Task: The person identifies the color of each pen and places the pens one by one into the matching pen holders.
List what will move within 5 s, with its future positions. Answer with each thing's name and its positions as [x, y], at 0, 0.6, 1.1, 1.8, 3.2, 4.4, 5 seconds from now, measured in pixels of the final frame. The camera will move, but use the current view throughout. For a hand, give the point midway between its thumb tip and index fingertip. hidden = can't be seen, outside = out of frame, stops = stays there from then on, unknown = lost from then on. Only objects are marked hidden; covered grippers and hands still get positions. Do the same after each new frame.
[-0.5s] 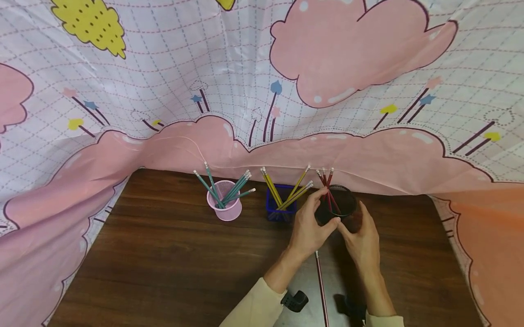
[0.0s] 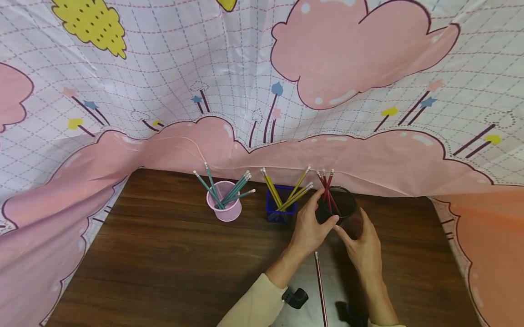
red pencil with white tip: [321, 291] [321, 291] [321, 291] [321, 292] [337, 267] [364, 209] [374, 191]
right hand: [350, 216] [341, 230] [328, 245] [322, 261] [351, 236] [387, 185] [397, 170]

